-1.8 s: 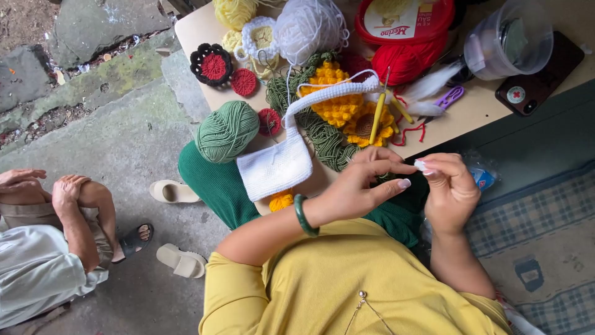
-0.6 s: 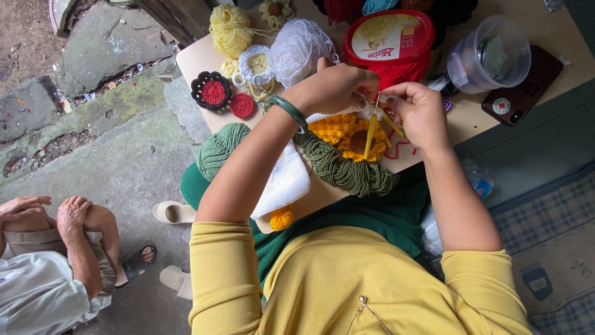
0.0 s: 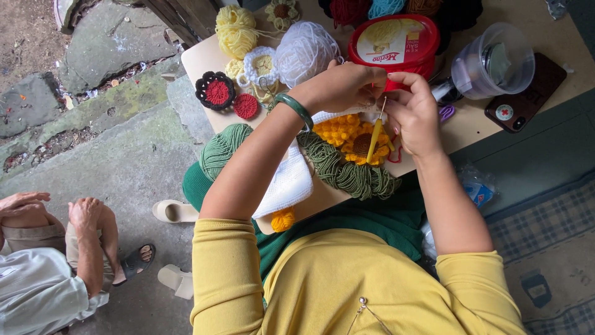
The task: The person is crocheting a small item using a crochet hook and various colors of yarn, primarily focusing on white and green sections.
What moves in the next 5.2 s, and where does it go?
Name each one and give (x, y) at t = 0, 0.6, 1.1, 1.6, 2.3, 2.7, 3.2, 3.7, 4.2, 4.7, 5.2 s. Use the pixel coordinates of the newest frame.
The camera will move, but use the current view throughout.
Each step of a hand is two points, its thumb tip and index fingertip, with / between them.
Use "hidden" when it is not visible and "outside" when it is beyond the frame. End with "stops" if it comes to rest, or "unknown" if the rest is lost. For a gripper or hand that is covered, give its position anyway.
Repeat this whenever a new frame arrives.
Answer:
white crocheted pouch with strap: (288, 177) (289, 179) (290, 177) (288, 178) (291, 179) (292, 177) (294, 177) (299, 181) (300, 182) (276, 204) (238, 244)
yellow-handled crochet hook: (376, 134) (376, 134) (387, 133) (389, 141) (401, 117) (408, 103) (410, 98) (418, 92) (412, 93) (406, 113) (390, 169)
left hand: (370, 100)/(372, 99) (378, 96)/(377, 92) (376, 95)/(382, 91) (382, 96)/(380, 95) (388, 98)/(383, 103) (382, 99)/(388, 90) (386, 92)/(388, 93) (392, 103)/(396, 71) (382, 95)/(394, 71) (362, 145)/(371, 103) (215, 224)/(198, 159)
right hand: (383, 102)/(391, 80) (375, 109)/(403, 69) (384, 107)/(399, 92) (379, 110)/(391, 106) (384, 111)/(384, 109) (391, 105)/(407, 96) (397, 95)/(400, 96) (401, 90)/(410, 88) (394, 95)/(415, 82) (409, 109)/(397, 101) (376, 164)/(373, 125)

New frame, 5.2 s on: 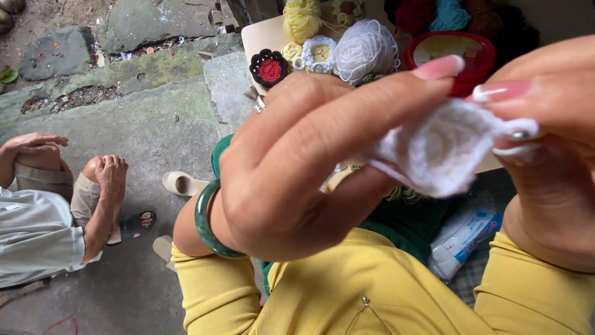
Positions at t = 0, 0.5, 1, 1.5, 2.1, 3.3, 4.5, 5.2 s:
white crocheted pouch with strap: (437, 149) (497, 206) (363, 192) (378, 125) (369, 137) (369, 135) stops
yellow-handled crochet hook: (521, 135) (552, 150) (510, 85) (506, 79) (427, 110) (414, 113) (446, 95) (454, 86)
left hand: (396, 139)/(419, 74) (450, 135)/(500, 133) (378, 178)/(395, 147) (351, 107)/(356, 102) (365, 108)/(366, 97) (372, 89)/(377, 72) (332, 120)/(342, 109) (323, 151)/(322, 137)
right hand: (486, 139)/(488, 105) (488, 184)/(478, 139) (480, 109)/(477, 93) (477, 79)/(487, 74) (436, 100)/(426, 76) (422, 85)/(408, 91) (442, 72)/(428, 80) (468, 61)/(438, 58)

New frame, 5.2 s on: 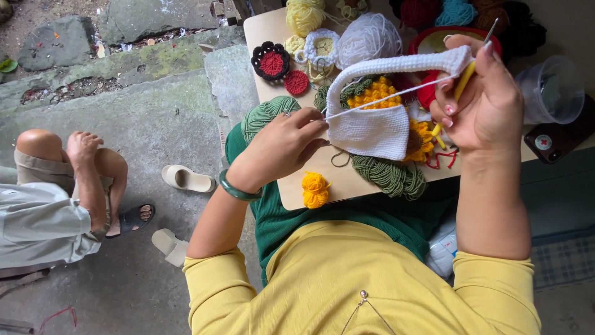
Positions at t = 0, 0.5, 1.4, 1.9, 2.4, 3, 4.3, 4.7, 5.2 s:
white crocheted pouch with strap: (370, 125) (382, 128) (404, 165) (350, 191) (354, 196) (359, 197) (362, 197) stops
yellow-handled crochet hook: (466, 76) (440, 121) (446, 157) (365, 138) (375, 163) (382, 162) (402, 173) (400, 177) (379, 176)
left hand: (327, 142)/(327, 127) (364, 112)/(355, 104) (373, 195)/(371, 156) (346, 152)/(349, 139) (329, 166)/(342, 167) (361, 169)/(366, 147) (359, 172)/(367, 154) stops
right hand: (481, 50)/(450, 47) (436, 138)/(423, 86) (426, 173)/(424, 137) (361, 146)/(356, 128) (363, 170)/(361, 166) (384, 167)/(380, 147) (409, 175)/(374, 166) (390, 175)/(370, 162) (383, 181)/(373, 159)

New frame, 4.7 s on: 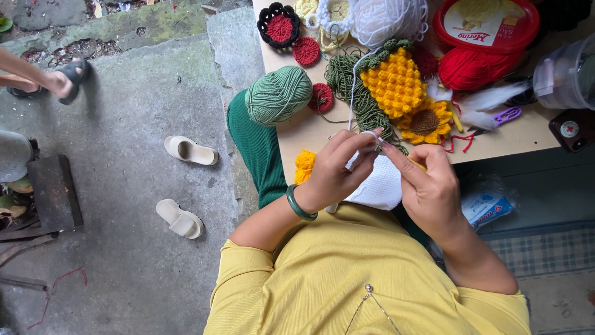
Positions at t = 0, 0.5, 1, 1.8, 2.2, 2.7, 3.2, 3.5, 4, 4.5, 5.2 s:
yellow-handled crochet hook: (415, 164) (392, 162) (391, 165) (396, 155) (386, 155) (412, 149) (411, 155) (415, 168) (412, 165) (411, 168) (416, 174)
left hand: (373, 151)/(377, 137) (375, 155)/(379, 141) (387, 159)/(387, 140) (378, 154)/(389, 137) (374, 149)/(383, 135) (387, 161)/(397, 123) (396, 156)/(409, 125) (407, 158)/(417, 126) (390, 158)/(404, 121) (389, 162)/(408, 134) (399, 167)/(412, 139)
right hand: (404, 162)/(384, 146) (395, 167)/(388, 143) (396, 167)/(394, 142) (409, 172)/(391, 150) (410, 175)/(389, 154) (421, 170)/(413, 146) (420, 172)/(412, 153) (421, 163)/(418, 145) (413, 169)/(417, 157) (413, 176)/(413, 170) (421, 179)/(412, 158)

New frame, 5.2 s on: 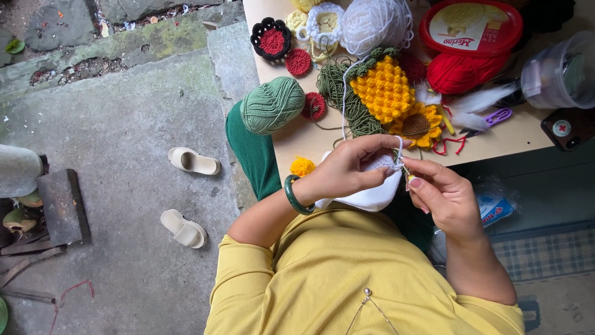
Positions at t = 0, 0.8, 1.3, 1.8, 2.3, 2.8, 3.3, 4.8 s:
white crocheted pouch with strap: (374, 193) (382, 188) (382, 189) (376, 188) (375, 188) (383, 192) (375, 188) (386, 191)
yellow-handled crochet hook: (409, 177) (400, 159) (402, 167) (397, 160) (397, 161) (407, 177) (401, 161) (400, 163)
left hand: (390, 170)/(402, 142) (385, 164)/(394, 147) (395, 167)/(397, 148) (382, 159)/(389, 136) (385, 160)/(391, 139) (392, 164)/(411, 150) (381, 163)/(387, 141) (392, 163)/(401, 160)
right hand: (415, 181)/(405, 161) (407, 175)/(396, 160) (406, 175)/(401, 157) (411, 172)/(396, 158) (417, 174)/(399, 158) (415, 174)/(409, 160) (406, 168)/(403, 156) (410, 179)/(400, 165)

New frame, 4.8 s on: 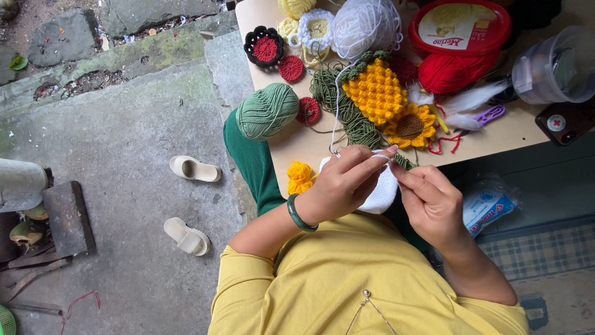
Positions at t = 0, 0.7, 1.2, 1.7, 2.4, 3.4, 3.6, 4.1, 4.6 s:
yellow-handled crochet hook: (392, 164) (393, 162) (404, 183) (398, 161) (407, 181) (397, 167) (399, 171) (406, 176) (393, 168)
left hand: (384, 164)/(392, 161) (384, 168)/(385, 144) (381, 164)/(393, 148) (381, 166)/(385, 140) (386, 176)/(400, 154) (382, 168)/(395, 164) (389, 170)/(397, 165) (398, 176)/(400, 162) (378, 166)/(387, 141)
right hand: (403, 179)/(392, 165) (398, 174)/(393, 160) (408, 183)/(398, 164) (402, 171)/(399, 157) (409, 184)/(400, 163) (407, 182)/(395, 168) (406, 184)/(397, 169) (410, 182)/(406, 169) (413, 183)/(394, 167)

